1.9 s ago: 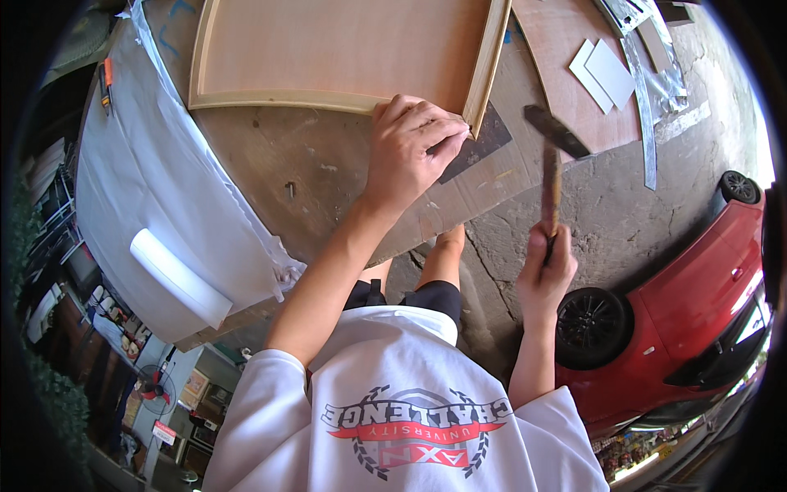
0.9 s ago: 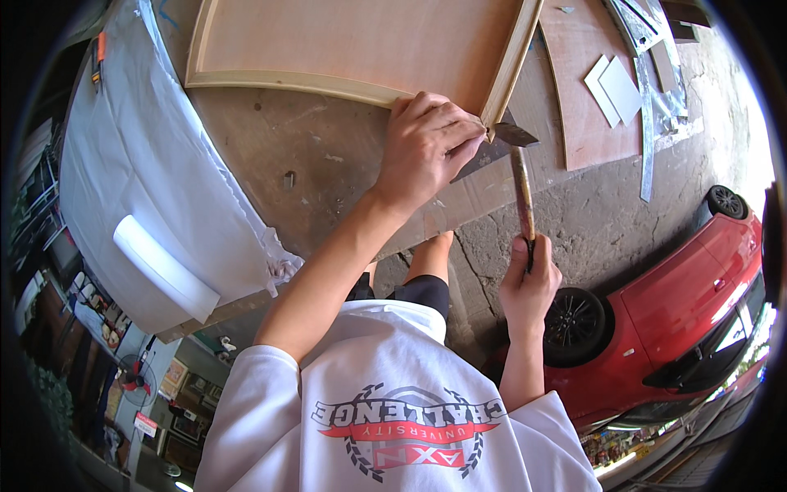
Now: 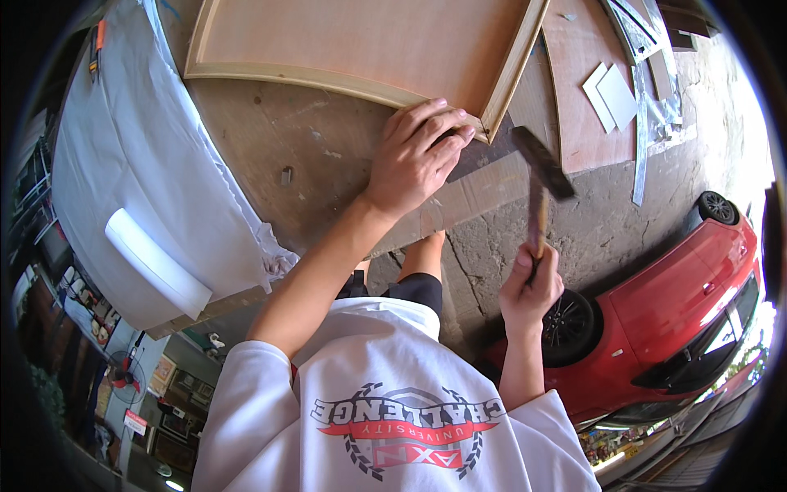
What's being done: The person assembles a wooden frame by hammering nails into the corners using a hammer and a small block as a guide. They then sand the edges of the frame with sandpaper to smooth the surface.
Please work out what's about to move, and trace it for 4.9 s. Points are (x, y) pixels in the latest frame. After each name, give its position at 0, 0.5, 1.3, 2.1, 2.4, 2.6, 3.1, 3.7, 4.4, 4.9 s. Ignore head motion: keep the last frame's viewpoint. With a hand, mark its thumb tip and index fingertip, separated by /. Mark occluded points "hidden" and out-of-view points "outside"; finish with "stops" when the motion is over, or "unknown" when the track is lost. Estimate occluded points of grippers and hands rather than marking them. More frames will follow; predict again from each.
wooden-handled hammer: (539, 203) (512, 188) (572, 217) (512, 180) (513, 183) (512, 186) (537, 194) (527, 191) (534, 159) (532, 174)
right hand: (522, 248)/(525, 241) (513, 243)/(517, 236) (524, 243)/(526, 240) (508, 235)/(511, 232) (512, 234)/(513, 232) (511, 231)/(512, 229) (515, 228)/(518, 226) (511, 228)/(514, 226) (539, 206)/(543, 201) (529, 209)/(533, 205)

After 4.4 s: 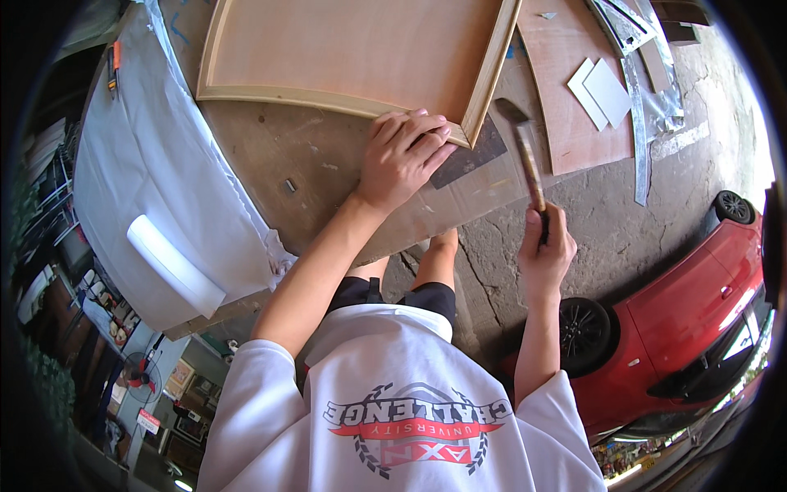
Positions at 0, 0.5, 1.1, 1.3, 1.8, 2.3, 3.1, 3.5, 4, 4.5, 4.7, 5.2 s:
wooden-handled hammer: (528, 162) (525, 178) (557, 116) (559, 125) (559, 138) (559, 138) (559, 138) (559, 138) (555, 110) (709, 226) (713, 238) (739, 198)
wooden frame with plywood panel: (359, 52) (359, 52) (350, 4) outside hidden (512, 61) (386, 71) (328, 101) (321, 101) stops
small dark metal block with nails: (289, 186) (289, 186) (289, 186) (289, 186) (289, 186) hidden hidden (282, 233) hidden hidden hidden hidden
left hand: (451, 147)/(446, 134) (451, 146)/(445, 131) (443, 134)/(441, 89) (441, 29)/outside unknown
right hand: (531, 209)/(536, 204) (521, 212)/(525, 208) (561, 167)/(573, 157) (573, 167)/(586, 149) unknown

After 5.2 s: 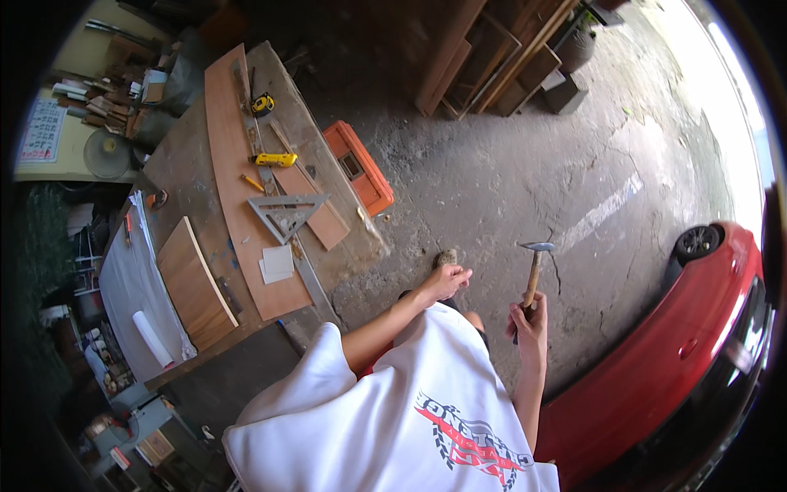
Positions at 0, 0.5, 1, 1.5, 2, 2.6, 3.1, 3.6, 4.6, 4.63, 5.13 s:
wooden-handled hammer: (532, 280) (482, 109) (374, 10) outside outside outside outside outside outside outside hidden
left hand: (471, 271)/(465, 287) (403, 148)/(410, 161) (343, 75)/(354, 79) outside (272, 29)/(275, 30) outside outside outside outside stops
right hand: (518, 301)/(521, 302) (489, 130)/(492, 131) (384, 16)/(386, 26) outside outside outside outside outside outside outside outside

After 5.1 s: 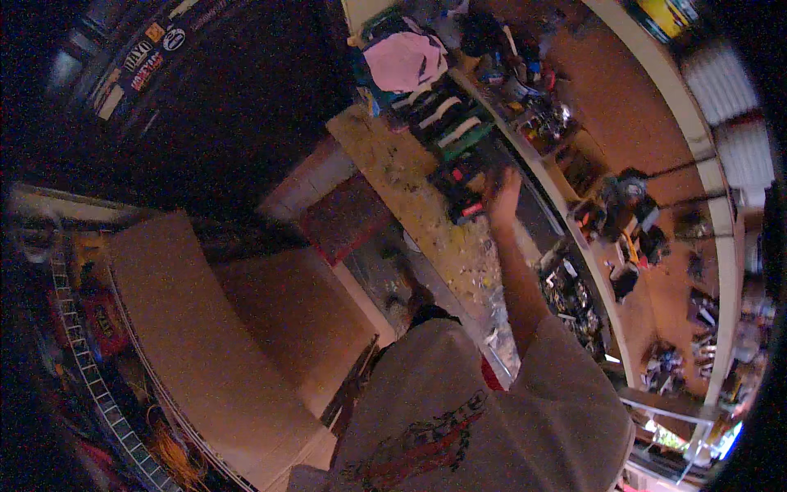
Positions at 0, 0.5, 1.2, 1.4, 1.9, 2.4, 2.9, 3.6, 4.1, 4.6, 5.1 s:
dark folded sandpaper: hidden hidden (314, 344) (354, 421) outside outside outside outside outside outside outside
left hand: (360, 375)/(359, 372) (345, 309)/(343, 304) (314, 356)/(316, 351) (358, 427)/(360, 420) (468, 483)/(464, 479) outside outside outside outside outside outside
right hand: (493, 174)/(498, 168) (505, 134)/(507, 125) (309, 337)/(304, 338) (348, 422)/(344, 421) outside outside outside outside outside outside outside

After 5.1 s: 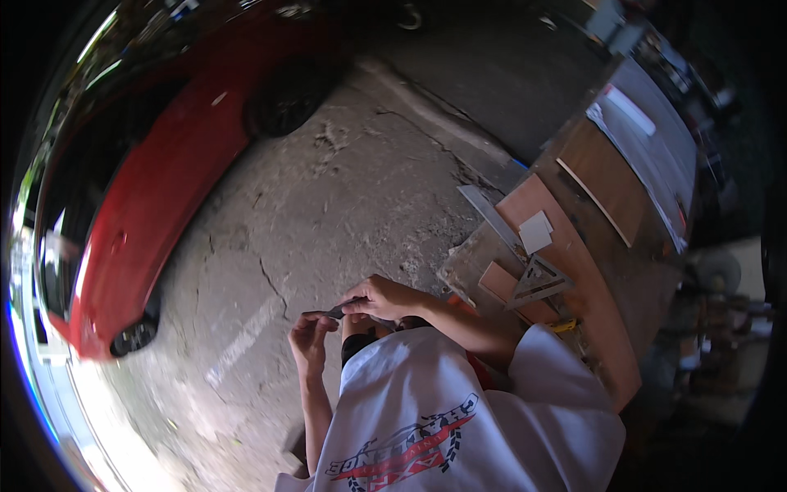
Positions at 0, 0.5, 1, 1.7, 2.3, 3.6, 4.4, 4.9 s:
wooden frame with plywood panel: (604, 180) (604, 180) (604, 180) (604, 180) (620, 152) stops
dark folded sandpaper: (336, 312) (446, 153) (537, 190) (555, 190) (635, 130) (603, 101) (615, 104) (589, 86)
left hand: (326, 317)/(327, 316) (286, 134)/(291, 142) (433, 72)/(433, 81) (561, 129)/(576, 132) (586, 100)/(602, 100) stops
right hand: (349, 309)/(345, 305) (451, 149)/(445, 154) (544, 191)/(542, 191) (560, 194)/(559, 194) (631, 126)/(636, 133) (606, 111)/(612, 102) (605, 106)/(616, 101) (598, 99)/(610, 96)

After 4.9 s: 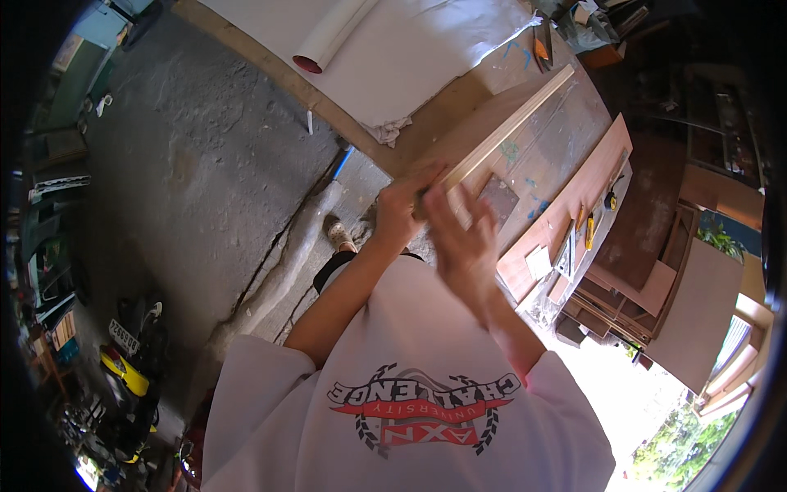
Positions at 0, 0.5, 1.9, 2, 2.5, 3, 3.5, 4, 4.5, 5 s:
wooden frame with plywood panel: (492, 138) (483, 140) (473, 154) (475, 150) (469, 154) (472, 160) (473, 155) stops
dark folded sandpaper: (423, 199) (497, 137) (494, 139) (447, 185) (520, 125) (573, 95) (529, 127) (554, 111) (574, 97) (520, 134)
left hand: (435, 196)/(439, 163) (430, 194)/(437, 161) (416, 209)/(422, 180) (415, 209)/(419, 180) (404, 212)/(411, 184) (412, 214)/(421, 187) stops
right hand: (462, 199)/(459, 169) (479, 180)/(477, 152) (500, 168)/(499, 138) (471, 193)/(469, 161) (527, 144)/(527, 118) (559, 123)/(564, 102) (547, 134)/(551, 111) (550, 127)/(556, 107) (558, 120)/(564, 104) (534, 135)/(540, 113)

